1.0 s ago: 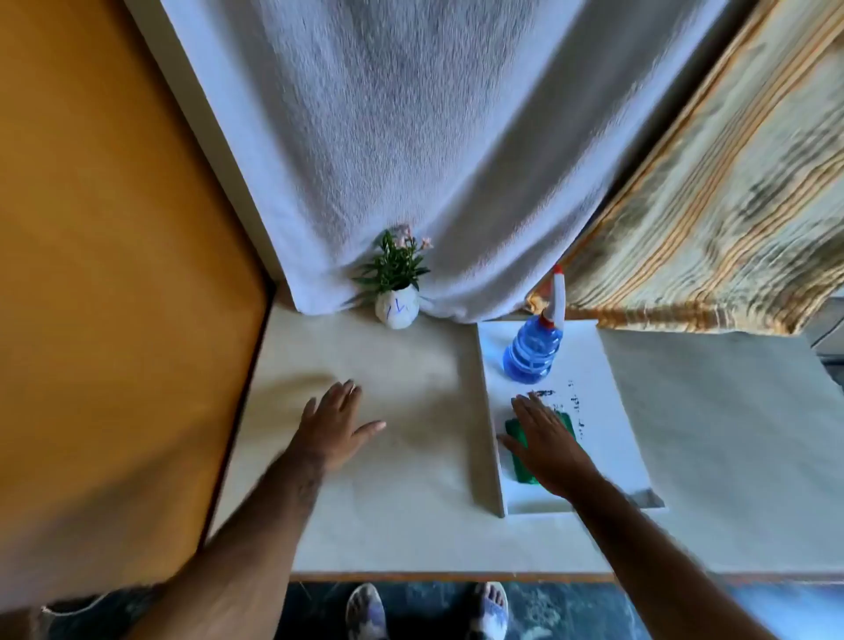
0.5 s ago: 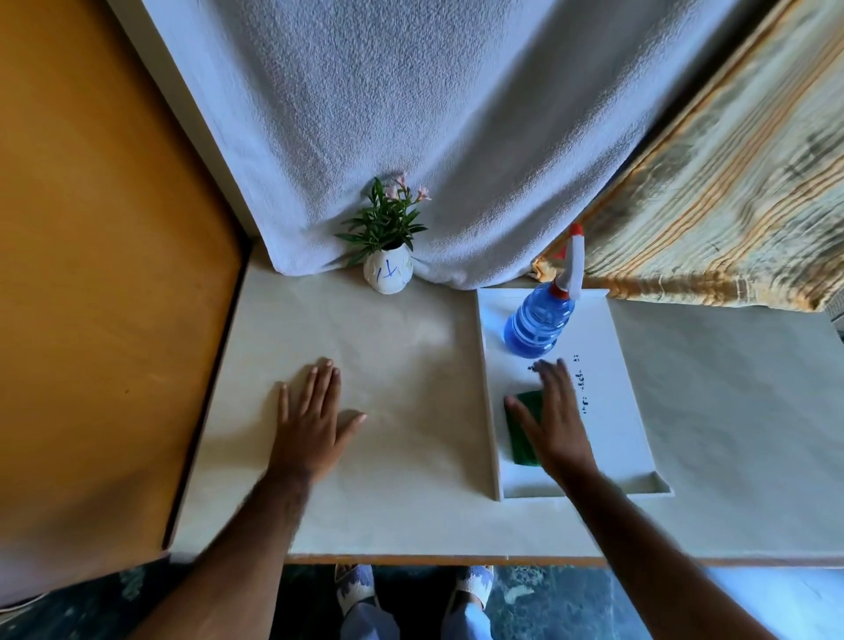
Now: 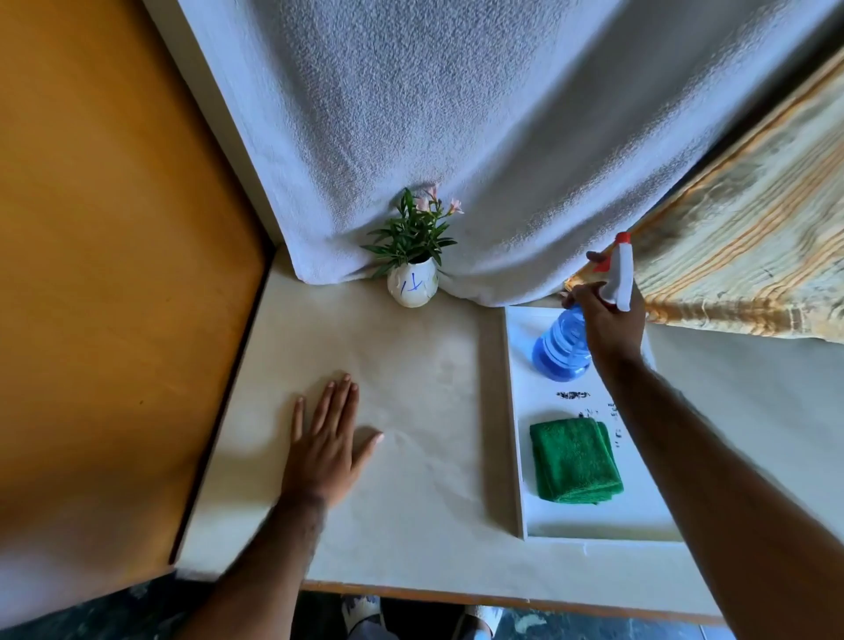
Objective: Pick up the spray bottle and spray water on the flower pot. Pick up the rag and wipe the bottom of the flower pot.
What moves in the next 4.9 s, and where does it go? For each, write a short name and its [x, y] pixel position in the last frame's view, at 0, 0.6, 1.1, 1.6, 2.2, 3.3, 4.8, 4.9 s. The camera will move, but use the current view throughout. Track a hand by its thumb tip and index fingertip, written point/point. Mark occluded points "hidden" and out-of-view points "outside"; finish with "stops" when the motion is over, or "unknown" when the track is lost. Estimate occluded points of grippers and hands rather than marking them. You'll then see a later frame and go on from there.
blue spray bottle: [572, 335] [449, 383] [446, 391] [481, 356] [565, 330] [575, 325] stops
folded green rag: [575, 459] [575, 459] [575, 459] [575, 459] [575, 459] [566, 455] [380, 319] [378, 320]
right hand: [579, 293]/[586, 259] [420, 322]/[421, 331] [416, 321]/[427, 337] [481, 297]/[474, 294] [581, 295]/[574, 291] [572, 491]/[548, 428] [403, 329]/[374, 318] [397, 330]/[371, 322]

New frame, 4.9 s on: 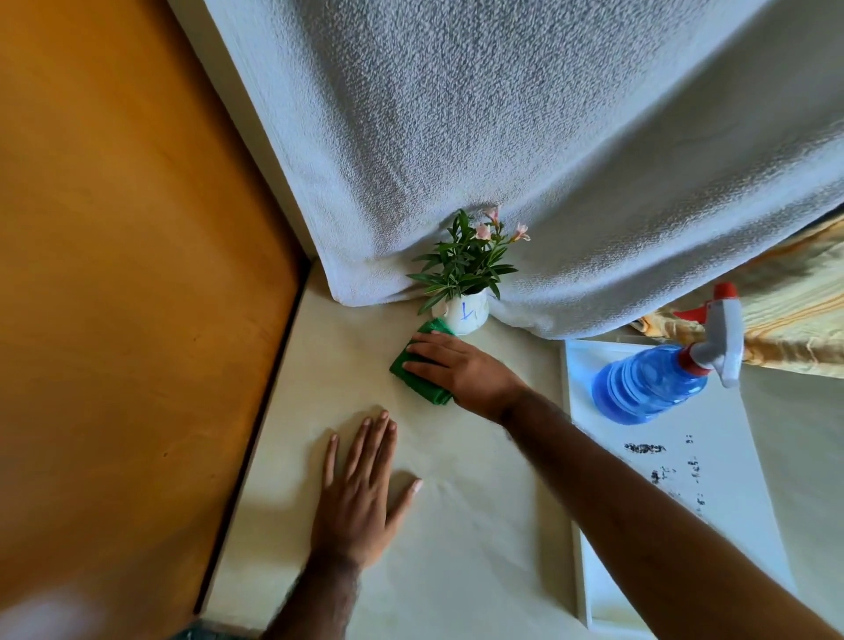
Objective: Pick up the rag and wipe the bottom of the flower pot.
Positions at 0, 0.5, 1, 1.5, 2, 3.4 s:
folded green rag: [425, 362] [479, 343] [478, 369] [462, 342] [448, 344] [585, 492]
right hand: [443, 366]/[414, 357] [479, 352]/[454, 335] [482, 375]/[460, 356] [468, 351]/[443, 337] [463, 362]/[431, 343] [586, 478]/[556, 426]

